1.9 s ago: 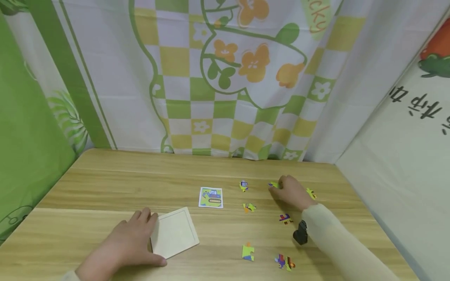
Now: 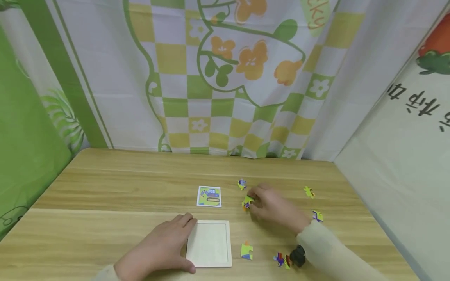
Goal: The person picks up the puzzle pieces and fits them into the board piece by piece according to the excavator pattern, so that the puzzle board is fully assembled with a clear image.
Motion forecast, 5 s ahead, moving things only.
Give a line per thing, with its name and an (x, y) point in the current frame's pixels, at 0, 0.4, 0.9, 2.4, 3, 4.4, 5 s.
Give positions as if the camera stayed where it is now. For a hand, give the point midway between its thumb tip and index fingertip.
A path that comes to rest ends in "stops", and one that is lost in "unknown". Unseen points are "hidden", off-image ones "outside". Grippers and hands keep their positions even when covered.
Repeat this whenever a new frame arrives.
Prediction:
green corner puzzle piece with excavator arm joint: (247, 202) (223, 224) (206, 233) (200, 232) stops
right hand: (253, 202) (228, 222) (213, 231) (205, 231) (208, 231) (249, 188) (249, 190)

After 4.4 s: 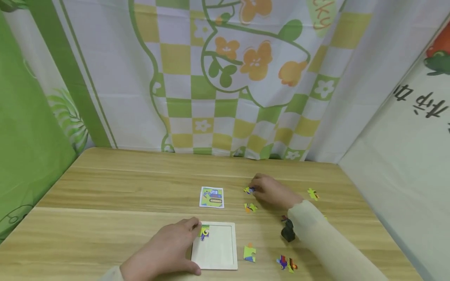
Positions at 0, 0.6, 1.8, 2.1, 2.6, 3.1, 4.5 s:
puzzle piece with blue cab window: (249, 190) (249, 192) (217, 224) (214, 230) stops
right hand: (253, 190) (252, 191) (222, 224) (218, 230) (218, 232) (217, 232) (243, 220)

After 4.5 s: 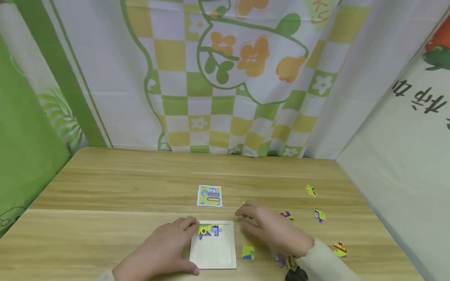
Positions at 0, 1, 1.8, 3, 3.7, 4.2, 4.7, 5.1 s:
green corner puzzle piece with purple cab rear: (320, 215) (321, 214) (320, 215) (286, 216) (242, 227) (228, 230) (225, 231) (224, 232)
right hand: (241, 219) (317, 216) (318, 215) (286, 218) (243, 227) (229, 230) (226, 232) (225, 233)

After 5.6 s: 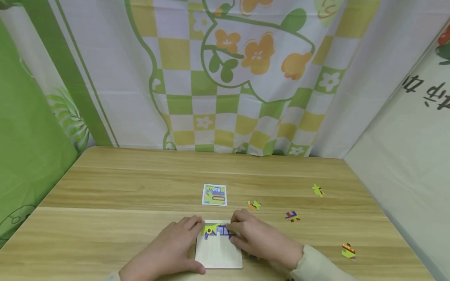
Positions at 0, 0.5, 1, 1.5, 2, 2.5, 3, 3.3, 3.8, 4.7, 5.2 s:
green puzzle piece with orange bucket: (254, 205) (253, 205) (252, 205) (253, 205) (250, 205) (229, 225) (211, 240) (207, 243) stops
right hand: (231, 232) (251, 209) (257, 205) (256, 205) (254, 207) (234, 225) (217, 240) (212, 242) stops

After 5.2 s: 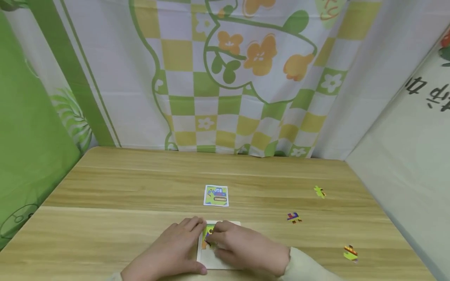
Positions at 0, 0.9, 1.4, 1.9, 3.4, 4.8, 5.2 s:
purple, red and orange center puzzle piece: (291, 262) (291, 262) (293, 262) (293, 262) (289, 266) (275, 245) (252, 246)
right hand: (216, 245) (277, 241) (291, 260) (292, 261) (287, 261) (276, 244) (254, 244)

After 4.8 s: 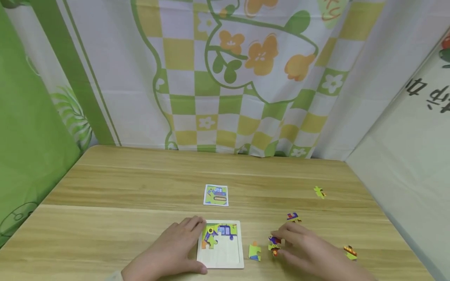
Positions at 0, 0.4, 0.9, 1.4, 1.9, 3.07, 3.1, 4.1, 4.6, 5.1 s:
purple, red and orange center puzzle piece: (275, 244) (252, 245) (235, 243) (225, 242) (221, 244) stops
right hand: (276, 244) (254, 243) (237, 239) (227, 239) (223, 242) (223, 244) (223, 244) (258, 230) (290, 218) (295, 217)

